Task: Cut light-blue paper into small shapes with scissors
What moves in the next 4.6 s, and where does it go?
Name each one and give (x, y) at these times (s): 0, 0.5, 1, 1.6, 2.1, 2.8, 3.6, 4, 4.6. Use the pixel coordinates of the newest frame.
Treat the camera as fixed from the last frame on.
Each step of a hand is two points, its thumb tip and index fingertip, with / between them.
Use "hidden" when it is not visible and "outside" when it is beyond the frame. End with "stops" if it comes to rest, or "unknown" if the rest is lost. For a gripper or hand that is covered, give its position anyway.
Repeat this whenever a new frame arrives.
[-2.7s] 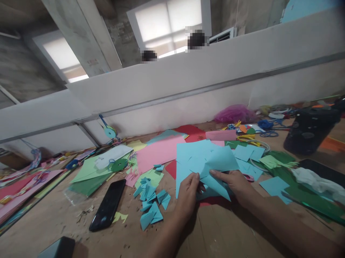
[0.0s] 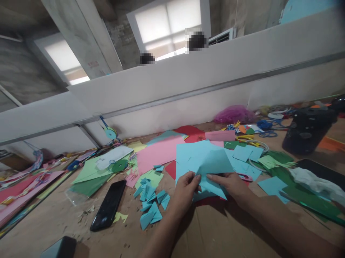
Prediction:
light-blue folded paper piece: (213, 171) (209, 178) (207, 178) (211, 167) (213, 167) (196, 159) (207, 166) (201, 166) (193, 165)
small pink-handled scissors: (243, 177) (243, 177) (243, 177) (243, 177) (243, 177) (243, 177) (243, 177) (243, 177) (229, 173)
left hand: (201, 175)/(199, 185) (200, 181)/(196, 190) (196, 179)/(190, 188) (197, 174)/(197, 186) (197, 176)/(197, 185) (186, 172)/(190, 172) (203, 177)/(202, 178) (199, 174)/(198, 181) (193, 172)/(191, 178)
right hand: (208, 175)/(206, 174) (206, 175)/(199, 169) (214, 154)/(218, 158) (204, 173)/(205, 176) (208, 172)/(209, 176) (207, 172)/(209, 174) (206, 174)/(214, 187) (208, 169)/(213, 177) (241, 179)/(230, 174)

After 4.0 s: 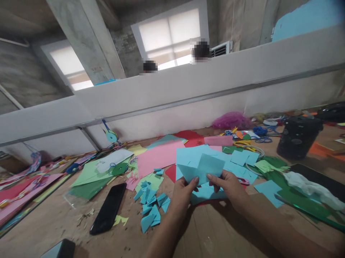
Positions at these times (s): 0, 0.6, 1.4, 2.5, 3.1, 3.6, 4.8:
light-blue folded paper piece: (201, 169) (193, 168) (191, 168) (200, 171) (199, 171) (202, 173) (201, 180)
small pink-handled scissors: (241, 181) (228, 177) (227, 175) (222, 181) (222, 181) (222, 183) hidden
left hand: (199, 177)/(198, 183) (193, 175)/(191, 181) (192, 174)/(191, 180) (197, 177)/(195, 185) (198, 178)/(196, 185) (200, 179)/(198, 187) (205, 184)/(204, 191)
right hand: (208, 172)/(212, 180) (239, 182)/(228, 178) (228, 177)/(226, 179) (223, 178)/(221, 190) stops

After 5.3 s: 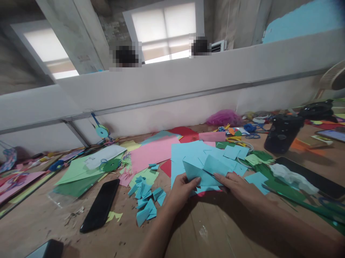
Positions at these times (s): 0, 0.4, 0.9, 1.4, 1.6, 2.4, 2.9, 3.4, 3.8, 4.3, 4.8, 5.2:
light-blue folded paper piece: (197, 173) (194, 172) (185, 167) (181, 165) (182, 166) (193, 170) (194, 171) (198, 166) (197, 166) (196, 167) (189, 166) (190, 164)
small pink-handled scissors: (220, 181) (220, 175) (220, 169) stops
left hand: (201, 178)/(200, 184) (199, 176)/(198, 182) (190, 169)/(190, 173) (188, 168)/(187, 170) (185, 169)/(186, 173) (179, 166)/(185, 168) (187, 167)/(186, 177) (189, 169)/(191, 178) (186, 168)/(190, 177) (191, 170)/(189, 179) (184, 167)/(184, 174) (189, 170)/(188, 175)

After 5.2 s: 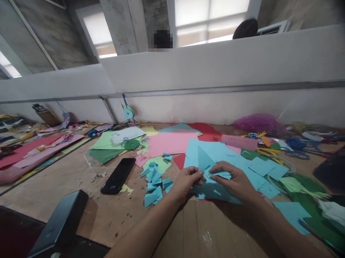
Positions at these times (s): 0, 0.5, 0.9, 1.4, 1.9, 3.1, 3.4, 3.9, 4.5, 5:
light-blue folded paper piece: (208, 165) (213, 165) (213, 164) (214, 165) (215, 164) (212, 167) (211, 165) (211, 163) (216, 168) (218, 171)
left hand: (205, 172)/(202, 176) (208, 174)/(207, 181) (212, 176)/(207, 182) (210, 175)/(208, 182) (210, 174)/(208, 181) (211, 176)/(207, 184) (209, 175)/(206, 183) (210, 173)/(207, 181) (209, 175)/(208, 184) (210, 176)/(208, 185)
right hand: (211, 177)/(211, 174) (214, 170)/(218, 176) (213, 170)/(219, 170) (214, 169)/(218, 174) (215, 168)/(219, 173) (212, 172)/(215, 176) (210, 175)/(210, 176) (222, 164)/(224, 170) (217, 172)/(215, 170) (219, 175)/(217, 170)

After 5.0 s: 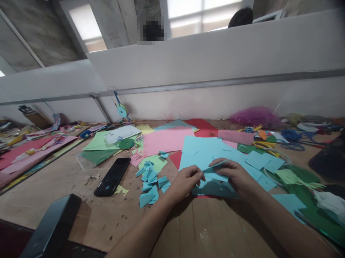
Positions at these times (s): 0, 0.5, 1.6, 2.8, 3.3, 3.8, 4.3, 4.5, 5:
left hand: (206, 173)/(204, 181) (203, 168)/(206, 182) (207, 173)/(206, 184) (205, 172)/(202, 184) (202, 168)/(199, 181) (200, 167)/(198, 179) (202, 169)/(199, 179) stops
right hand: (214, 171)/(213, 166) (214, 171)/(215, 168) (215, 171)/(211, 164) (212, 169)/(209, 161) (212, 166)/(214, 164) (210, 167)/(219, 171) (208, 168)/(208, 166) (210, 168)/(211, 171) (213, 165)/(215, 169)

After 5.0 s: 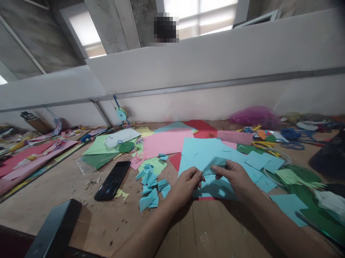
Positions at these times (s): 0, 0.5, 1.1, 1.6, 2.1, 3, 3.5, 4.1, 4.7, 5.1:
light-blue folded paper piece: (215, 166) (215, 165) (214, 165) (214, 170) (208, 166) (207, 168) (206, 170) (201, 169) (198, 166) (198, 166)
small pink-handled scissors: (256, 189) (256, 189) (256, 189) (256, 189) (256, 189) (256, 189) (256, 189) (243, 173) (235, 164) (229, 159)
left hand: (203, 171)/(204, 181) (202, 171)/(204, 180) (205, 173)/(204, 180) (207, 176)/(203, 185) (202, 172)/(199, 182) (206, 173)/(203, 182) (206, 173)/(204, 181) (201, 171)/(195, 178) (197, 168)/(191, 176) (197, 169)/(191, 177)
right hand: (212, 166)/(215, 170) (212, 165)/(217, 170) (211, 167)/(214, 172) (210, 168)/(212, 172) (208, 168)/(212, 173) (207, 171)/(208, 174) (207, 170)/(211, 175) (222, 161)/(222, 165) (239, 165)/(238, 167) (226, 161)/(223, 162)

